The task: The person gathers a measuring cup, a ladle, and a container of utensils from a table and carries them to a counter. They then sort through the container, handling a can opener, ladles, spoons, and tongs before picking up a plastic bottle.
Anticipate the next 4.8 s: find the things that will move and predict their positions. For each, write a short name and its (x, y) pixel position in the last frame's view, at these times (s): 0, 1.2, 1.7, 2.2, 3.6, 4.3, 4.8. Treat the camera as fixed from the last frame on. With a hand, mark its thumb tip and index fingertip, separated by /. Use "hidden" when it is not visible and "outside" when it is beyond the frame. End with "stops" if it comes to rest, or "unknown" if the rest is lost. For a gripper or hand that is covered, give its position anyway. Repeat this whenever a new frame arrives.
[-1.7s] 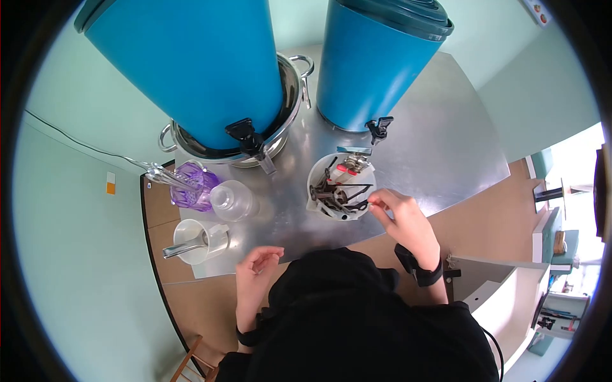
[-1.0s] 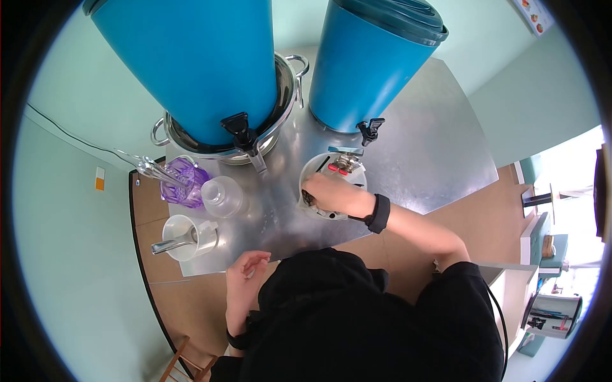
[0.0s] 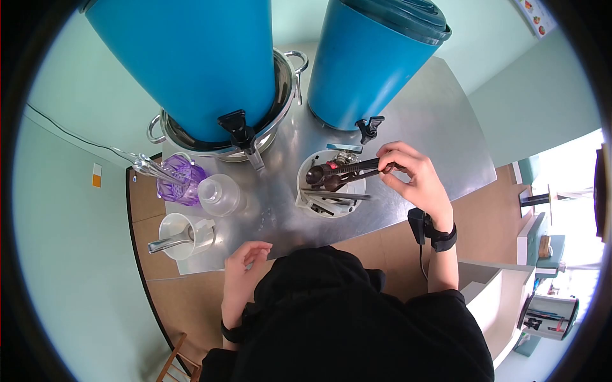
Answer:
bunch of dark brown measuring spoons: (346, 172) (345, 173) (338, 181) (382, 160) (362, 194) (332, 191) (332, 191)
dark brown measuring spoon: hidden hidden (327, 180) (316, 173) (309, 211) (319, 171) (319, 171)
left hand: (264, 251)/(267, 246) (357, 202)/(346, 182) (353, 187)/(358, 183) (331, 173)/(342, 173) (309, 212)/(319, 203) (271, 232)/(281, 224) (266, 246)/(274, 239)
right hand: (382, 175)/(384, 165) (398, 199)/(396, 197) (372, 227)/(371, 214) (384, 219)/(375, 226) (402, 219)/(400, 213) (376, 195)/(378, 179) (359, 164)/(360, 153)

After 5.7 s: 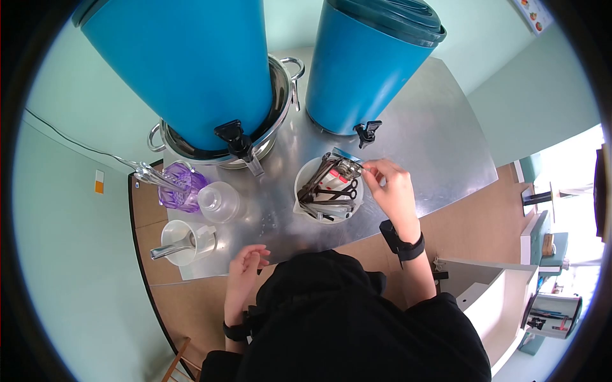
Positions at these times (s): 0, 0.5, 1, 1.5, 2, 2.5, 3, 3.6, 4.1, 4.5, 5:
white-handled tongs: (327, 210) (327, 210) (327, 210) (328, 211) (326, 190) (321, 186) stops
dark brown measuring spoon: hidden hidden hidden hidden (337, 208) (337, 208) (337, 208) (340, 213) (362, 191) (359, 195) (378, 181)
right hand: (368, 173)/(367, 169) (367, 207)/(353, 204) (363, 183)/(357, 175) (344, 225)/(333, 214) (340, 179)/(338, 170) (363, 203)/(349, 195) (359, 207)/(355, 203) (360, 214)/(358, 208) (403, 164)/(404, 166) (385, 170)/(381, 170) (424, 169)/(419, 157)

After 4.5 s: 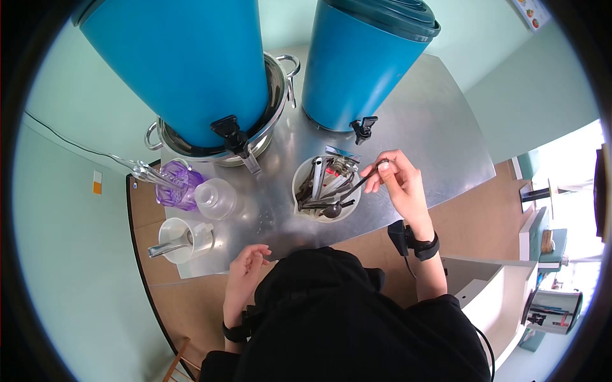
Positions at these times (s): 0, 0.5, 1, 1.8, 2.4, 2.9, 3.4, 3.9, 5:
dark brown measuring spoon: (355, 188) (372, 173) (328, 177) (324, 183) hidden hidden hidden hidden hidden
pair of dark brown measuring spoons: hidden hidden hidden hidden hidden (318, 207) (318, 207) (315, 207) (291, 195)
left hand: (259, 255)/(267, 248) (257, 254)/(264, 248) (256, 253)/(263, 246) (255, 250)/(262, 244) (257, 249)/(263, 243) (255, 250)/(261, 244) (258, 249)/(264, 243) (256, 253)/(263, 247) (324, 229)/(328, 213)
right hand: (381, 164)/(376, 164) (419, 161)/(414, 150) (340, 174)/(341, 161) (345, 171)/(343, 159) (314, 215)/(305, 206) (350, 164)/(351, 158) (348, 190)/(344, 183) (325, 213)/(323, 206) (362, 211)/(354, 208)

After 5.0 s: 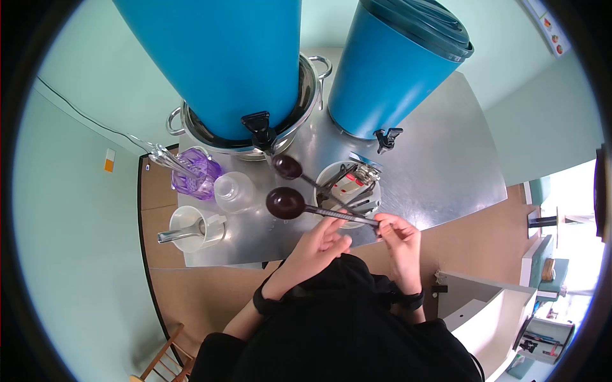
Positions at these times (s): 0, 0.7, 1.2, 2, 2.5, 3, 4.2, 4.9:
clear plastic shaker bottle: (234, 191) (234, 191) (234, 191) (234, 191) (234, 191) (234, 191) (266, 208) (445, 144)
pair of dark brown measuring spoons: (316, 198) (325, 190) (330, 191) (334, 177) (371, 209) (352, 209) stops
left hand: (344, 235)/(349, 220) (344, 226)/(346, 227) (347, 232)/(348, 229) (355, 229)/(352, 218) (193, 263)/(193, 260) (189, 244)/(179, 231) (190, 239)/(186, 225) (185, 235)/(188, 232)
right hand: (382, 221)/(375, 217) (360, 236)/(357, 241) (354, 242)/(355, 238) (355, 239)/(354, 240) (409, 232)/(405, 226) (333, 210)/(334, 195) (252, 258)/(271, 167) (442, 142)/(464, 128)

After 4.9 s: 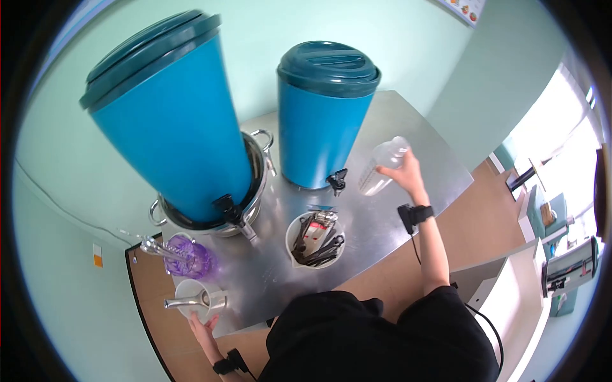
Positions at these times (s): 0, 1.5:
clear plastic shaker bottle: (384, 166) (372, 170)
left hand: (190, 312)/(191, 309) (209, 327)/(210, 325)

